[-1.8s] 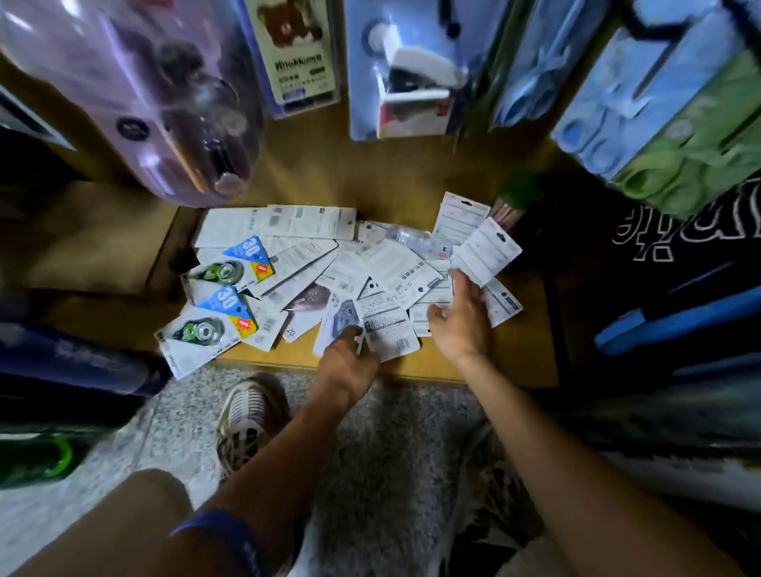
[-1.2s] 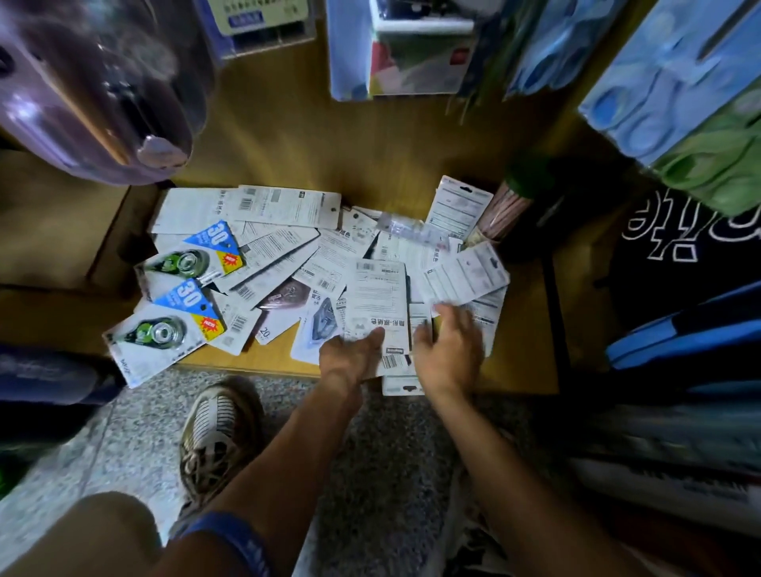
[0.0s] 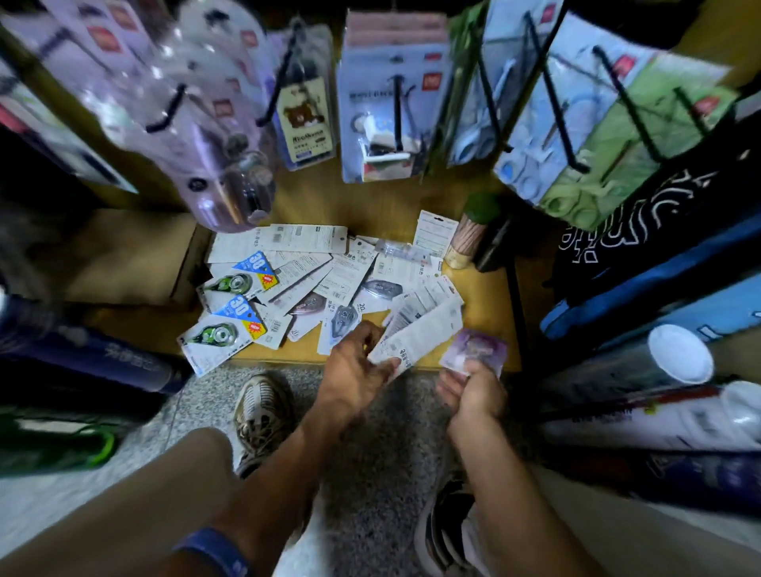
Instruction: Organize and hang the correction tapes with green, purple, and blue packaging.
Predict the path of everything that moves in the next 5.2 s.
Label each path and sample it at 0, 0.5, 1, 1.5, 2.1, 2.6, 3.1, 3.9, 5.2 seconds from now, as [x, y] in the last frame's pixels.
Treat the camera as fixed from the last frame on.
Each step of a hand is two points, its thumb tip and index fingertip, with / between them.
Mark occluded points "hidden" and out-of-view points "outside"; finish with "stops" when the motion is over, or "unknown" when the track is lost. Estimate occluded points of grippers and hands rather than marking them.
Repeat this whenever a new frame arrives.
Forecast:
purple correction tape pack with pink dispenser: [474, 353] [489, 293] [518, 246] outside [473, 187] [455, 117] [451, 116] [383, 141] hidden
green correction tape pack: hidden [402, 310] [402, 280] [178, 159] [388, 303] [386, 206] [375, 196] [289, 215] outside
teal and pale blue correction tape pack: hidden [411, 357] [401, 345] [150, 239] [373, 421] [364, 304] [274, 248] [221, 268] hidden
lavender cartoon correction tape pack: [416, 337] [486, 390] [524, 371] [339, 202] [496, 437] [434, 390] [394, 348] [311, 371] outside
left hand: [395, 362]/[386, 345] [322, 350]/[381, 271] [296, 339]/[360, 244] [200, 288]/[114, 122] [277, 312]/[372, 259] [301, 254]/[273, 109] [240, 151]/[322, 194] [281, 220]/[247, 171] unknown
right hand: [463, 362]/[457, 360] [513, 324]/[500, 313] [522, 300]/[501, 277] outside/[687, 195] [516, 267]/[424, 245] [467, 207]/[391, 200] [440, 207]/[394, 199] [386, 242]/[351, 225] unknown

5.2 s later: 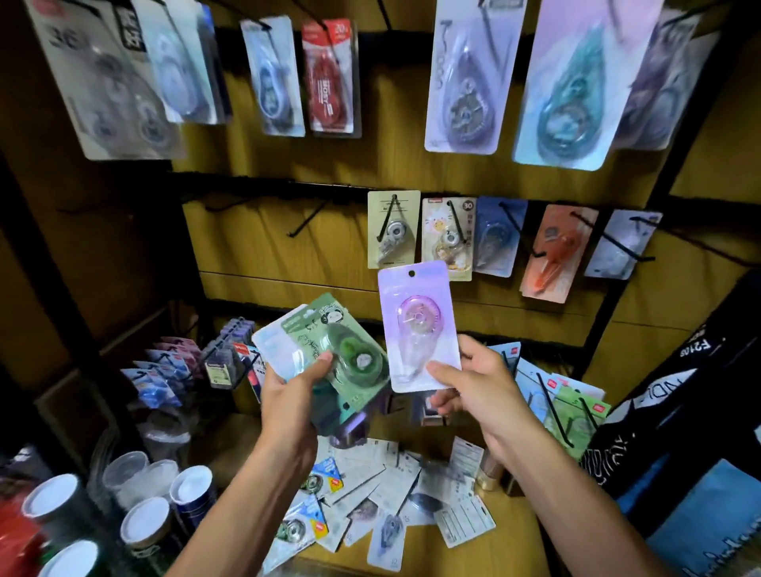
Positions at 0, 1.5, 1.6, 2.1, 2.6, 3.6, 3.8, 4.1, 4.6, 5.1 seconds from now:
purple correction tape pack with pink dispenser: [419, 326] [563, 336] [582, 342] [428, 331] [304, 285] [336, 224] stops
green correction tape pack: [340, 355] [443, 354] [448, 354] [354, 339] [257, 336] [253, 315] [262, 325] [303, 347] [375, 332] [357, 344]
teal and pale blue correction tape pack: [297, 366] [396, 358] [403, 359] [309, 347] [210, 349] [211, 324] [216, 330] [251, 353] [308, 360] [315, 352]
lavender cartoon correction tape pack: [353, 419] [453, 421] [459, 421] hidden hidden hidden hidden hidden [256, 338] [277, 329]
left hand: [331, 358]/[317, 345] [430, 354]/[409, 339] [438, 355]/[416, 339] [344, 344]/[327, 329] [247, 344]/[229, 326] [240, 322]/[224, 304] [253, 326]/[236, 311] [264, 331]/[266, 322] [302, 345]/[284, 332] [326, 359]/[325, 342]
right hand: [429, 363]/[426, 348] [569, 382]/[566, 370] [585, 386]/[579, 373] [456, 373]/[450, 364] [327, 321]/[321, 317] [329, 255]/[334, 241] [316, 274]/[321, 266] [292, 353]/[305, 328] [372, 328]/[378, 315] [355, 336]/[354, 326]

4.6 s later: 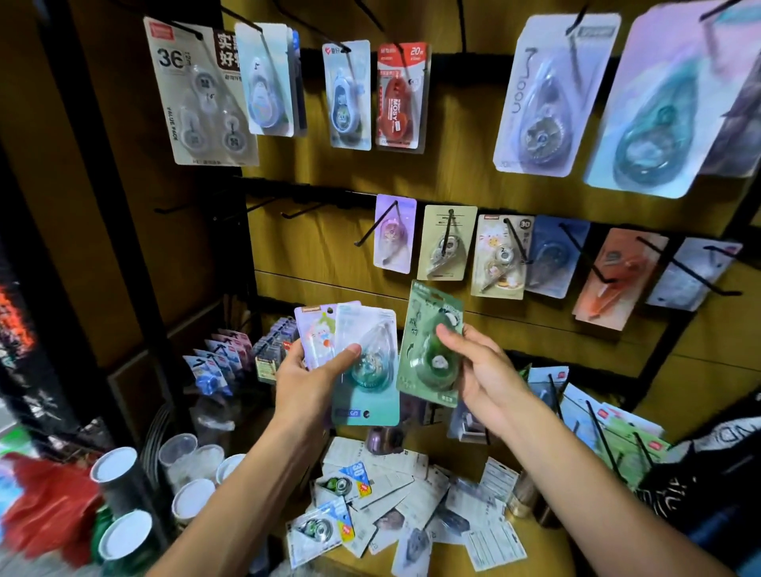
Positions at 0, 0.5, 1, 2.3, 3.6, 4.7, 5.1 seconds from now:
green correction tape pack: [430, 344] [413, 354] [421, 366] [419, 326] [298, 254] [309, 249] [336, 227]
teal and pale blue correction tape pack: [365, 365] [375, 358] [380, 366] [359, 349] [252, 315] [249, 307] [274, 301]
lavender cartoon correction tape pack: [319, 339] [341, 332] [348, 339] [310, 334] [195, 309] [191, 302] [228, 297]
left hand: [361, 350]/[343, 336] [385, 366]/[383, 349] [392, 387]/[377, 363] [371, 355]/[355, 339] [252, 311]/[247, 307] [246, 304]/[242, 301] [273, 299]/[271, 297]
right hand: [430, 339]/[431, 327] [414, 347]/[410, 336] [436, 355]/[437, 328] [417, 337]/[427, 323] [293, 268]/[310, 260] [310, 267]/[327, 269] [336, 235]/[345, 247]

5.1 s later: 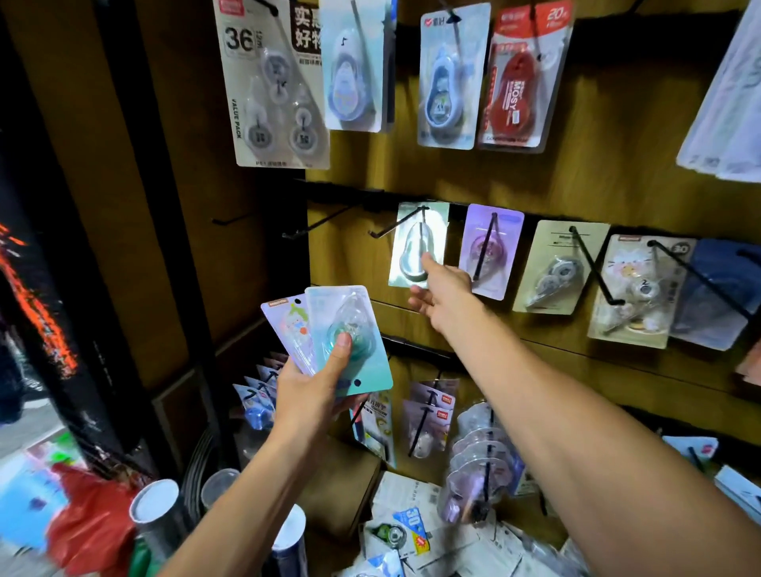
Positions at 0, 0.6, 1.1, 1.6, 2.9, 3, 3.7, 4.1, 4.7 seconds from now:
teal and pale blue correction tape pack: [348, 340] [406, 418] [483, 413] [459, 434] [522, 392] [517, 391] [542, 390] [533, 379] [514, 354]
lavender cartoon correction tape pack: [293, 333] [394, 356] [522, 377] [649, 408] outside outside outside [713, 344] [647, 291]
left hand: [349, 339]/[342, 334] [405, 425]/[366, 357] [446, 393]/[413, 387] [442, 416]/[434, 396] [563, 424]/[544, 396] [553, 417]/[537, 393] [580, 418]/[561, 389] [563, 408]/[549, 378] [509, 387]/[505, 356]
right hand: [419, 255]/[426, 268] [410, 360]/[415, 330] [544, 394]/[544, 378] [679, 396]/[691, 381] [692, 464]/[730, 407] [734, 471]/outside outside [698, 338]/[685, 351] [638, 294]/[641, 315]

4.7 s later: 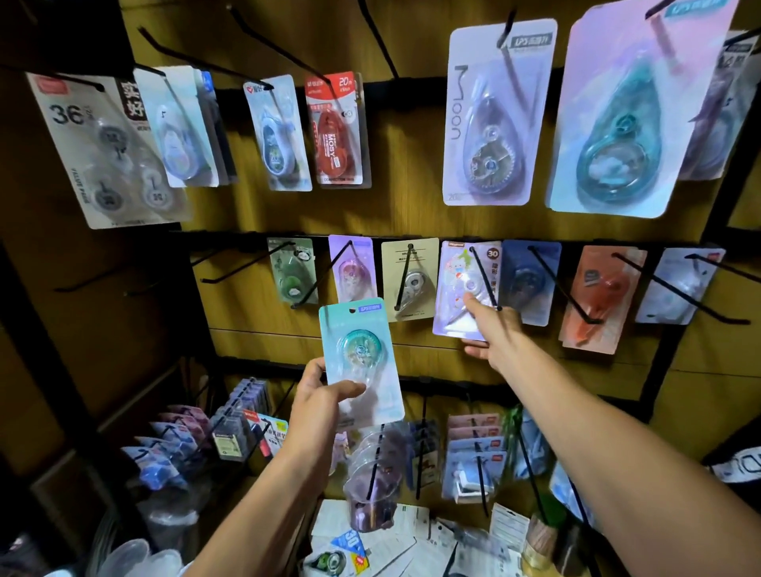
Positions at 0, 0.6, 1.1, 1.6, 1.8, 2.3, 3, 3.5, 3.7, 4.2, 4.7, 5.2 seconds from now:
purple correction tape pack with pink dispenser: [353, 269] [353, 269] [353, 269] [353, 269] [353, 269] [353, 269] [353, 269] [352, 272] [351, 273] [312, 333] [372, 371] [636, 401]
teal and pale blue correction tape pack: [361, 363] [378, 372] [500, 391] [601, 400] [575, 360] [537, 292] [530, 279] stops
left hand: [356, 393]/[351, 366] [377, 406]/[371, 376] [423, 405]/[426, 378] [450, 441]/[434, 383] [442, 432]/[423, 374] [389, 407]/[379, 357] [321, 399]/[290, 358] [294, 405]/[250, 347] [289, 419]/[245, 356] [271, 444]/[228, 376] [343, 486]/[289, 392] [505, 488]/[438, 380]
right hand: [464, 293]/[478, 308] [439, 364]/[434, 369] [519, 411]/[511, 399] [617, 401]/[603, 394] [590, 365]/[585, 379] [551, 301]/[552, 302] [400, 358]/[414, 350] [339, 315]/[380, 284] [355, 298]/[364, 291] [333, 353]/[325, 348] [399, 395]/[389, 395] [641, 415]/[634, 407]

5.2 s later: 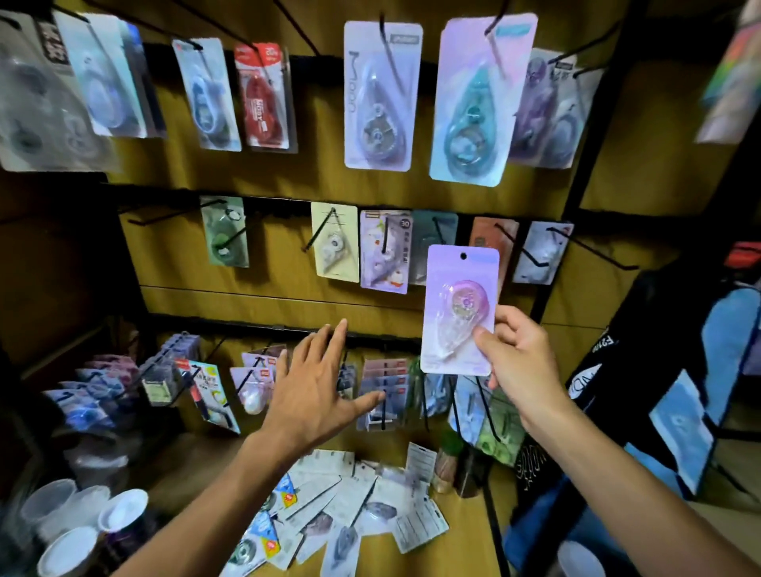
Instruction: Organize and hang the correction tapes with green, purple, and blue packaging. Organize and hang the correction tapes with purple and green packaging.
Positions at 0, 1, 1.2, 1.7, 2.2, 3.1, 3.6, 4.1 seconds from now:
purple correction tape pack with pink dispenser: [459, 309] [441, 268] [433, 256] [428, 260] hidden hidden hidden hidden
correction tape pack with blue 30 label: [281, 494] [281, 494] [281, 494] [281, 494] [281, 494] [281, 494] [290, 516] [288, 504]
correction tape pack with blue 30 label: [252, 545] [252, 545] [252, 545] [252, 545] [252, 545] [253, 543] [272, 548] [275, 529]
left hand: [383, 389]/[341, 314] [385, 354]/[346, 286] [368, 357]/[332, 298] [319, 486]/[279, 435] [295, 542]/[257, 510] [249, 551]/[236, 523] [277, 550]/[268, 517] [277, 540]/[259, 520]
right hand: [477, 330]/[471, 323] [451, 278]/[454, 286] [445, 273]/[446, 272] [419, 444]/[442, 410] [369, 536]/[399, 509] [303, 534]/[291, 496] [319, 531]/[317, 509] [322, 513]/[323, 508]

